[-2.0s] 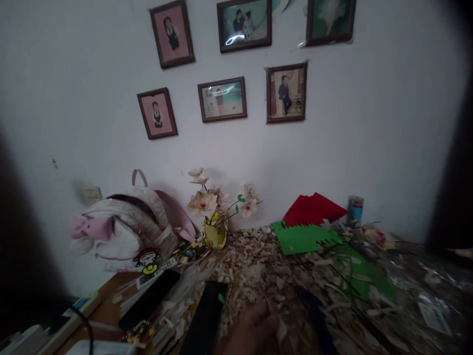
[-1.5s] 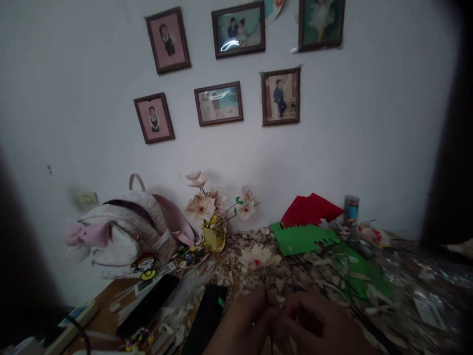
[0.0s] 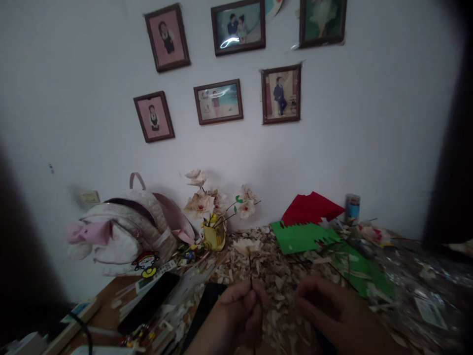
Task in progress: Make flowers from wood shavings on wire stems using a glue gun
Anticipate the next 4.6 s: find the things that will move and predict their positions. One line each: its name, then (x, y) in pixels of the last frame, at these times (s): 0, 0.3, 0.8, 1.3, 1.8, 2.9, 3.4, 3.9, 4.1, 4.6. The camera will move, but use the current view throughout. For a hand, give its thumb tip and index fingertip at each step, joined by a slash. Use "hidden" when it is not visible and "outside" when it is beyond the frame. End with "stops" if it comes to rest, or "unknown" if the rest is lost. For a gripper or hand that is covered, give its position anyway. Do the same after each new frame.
wood shaving flower on wire stem: (248, 250) (257, 253) (265, 278) (279, 297) (276, 294) (269, 287) (268, 286) (269, 276) (268, 257) (263, 254)
left hand: (261, 291)/(266, 306) (258, 283)/(261, 291) (256, 284)/(265, 292) (265, 294)/(275, 302) (259, 293)/(270, 294) (255, 280)/(266, 288) (252, 278)/(261, 292) (252, 281)/(259, 283) (259, 284)/(264, 284) (268, 289)/(271, 296)
right hand: (297, 297)/(296, 306) (296, 288)/(300, 302) (288, 281)/(287, 288) (288, 296)/(277, 284) (288, 300)/(276, 287) unknown

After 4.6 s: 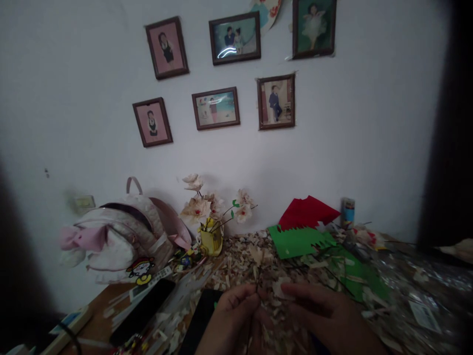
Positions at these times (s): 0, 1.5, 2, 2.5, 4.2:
wood shaving flower on wire stem: (258, 258) (272, 271) (276, 275) (281, 280) (288, 283)
left hand: (263, 294)/(266, 301) (276, 314)/(280, 320) (279, 323)/(280, 324) (283, 328)/(282, 326) (288, 331)/(283, 330)
right hand: (288, 304)/(278, 290) (294, 291)/(290, 293) (293, 292)/(289, 295) (293, 288)/(289, 291) (294, 293)/(292, 299)

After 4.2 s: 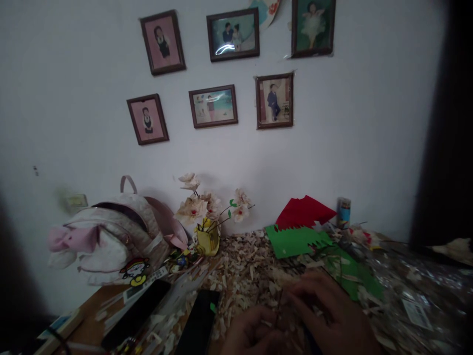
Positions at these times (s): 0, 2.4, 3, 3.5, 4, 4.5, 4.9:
wood shaving flower on wire stem: (285, 283) hidden hidden (274, 292) (273, 294) (275, 300) (270, 300)

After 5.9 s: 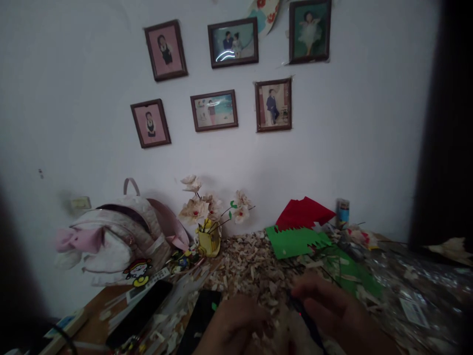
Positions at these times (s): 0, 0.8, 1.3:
wood shaving flower on wire stem: (287, 323) (272, 314) (271, 311)
left hand: (264, 323)/(273, 341) (254, 303)/(267, 315) (256, 303)/(273, 308)
right hand: (295, 295)/(292, 302) (288, 308)/(289, 324) (290, 306)/(293, 319)

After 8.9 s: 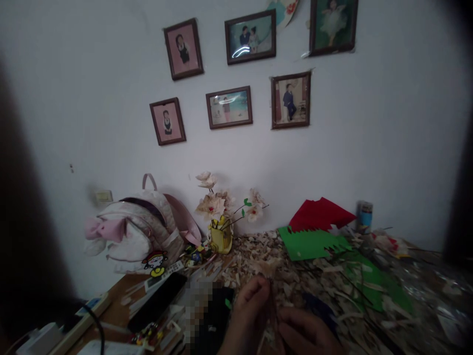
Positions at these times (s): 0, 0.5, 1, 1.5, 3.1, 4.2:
wood shaving flower on wire stem: (268, 269) (267, 269) (269, 269) (273, 261) (265, 266) (269, 266)
left hand: (268, 284)/(270, 295) (271, 292)/(270, 292) (275, 295)/(272, 297) (230, 294)/(231, 288) (273, 298)/(272, 308) unknown

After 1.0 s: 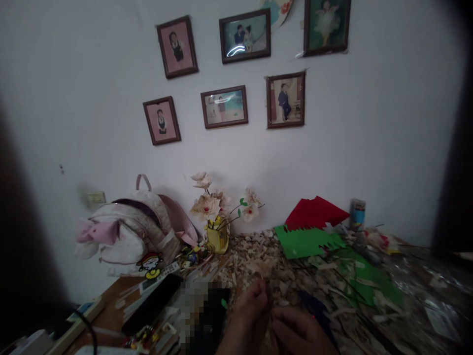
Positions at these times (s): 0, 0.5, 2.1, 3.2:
left hand: (269, 294)/(267, 296) (226, 294)/(227, 287) (268, 297)/(266, 306) unknown
right hand: (266, 319)/(268, 333) (274, 308)/(265, 311) (269, 310)/(260, 315) (268, 313)/(260, 322)

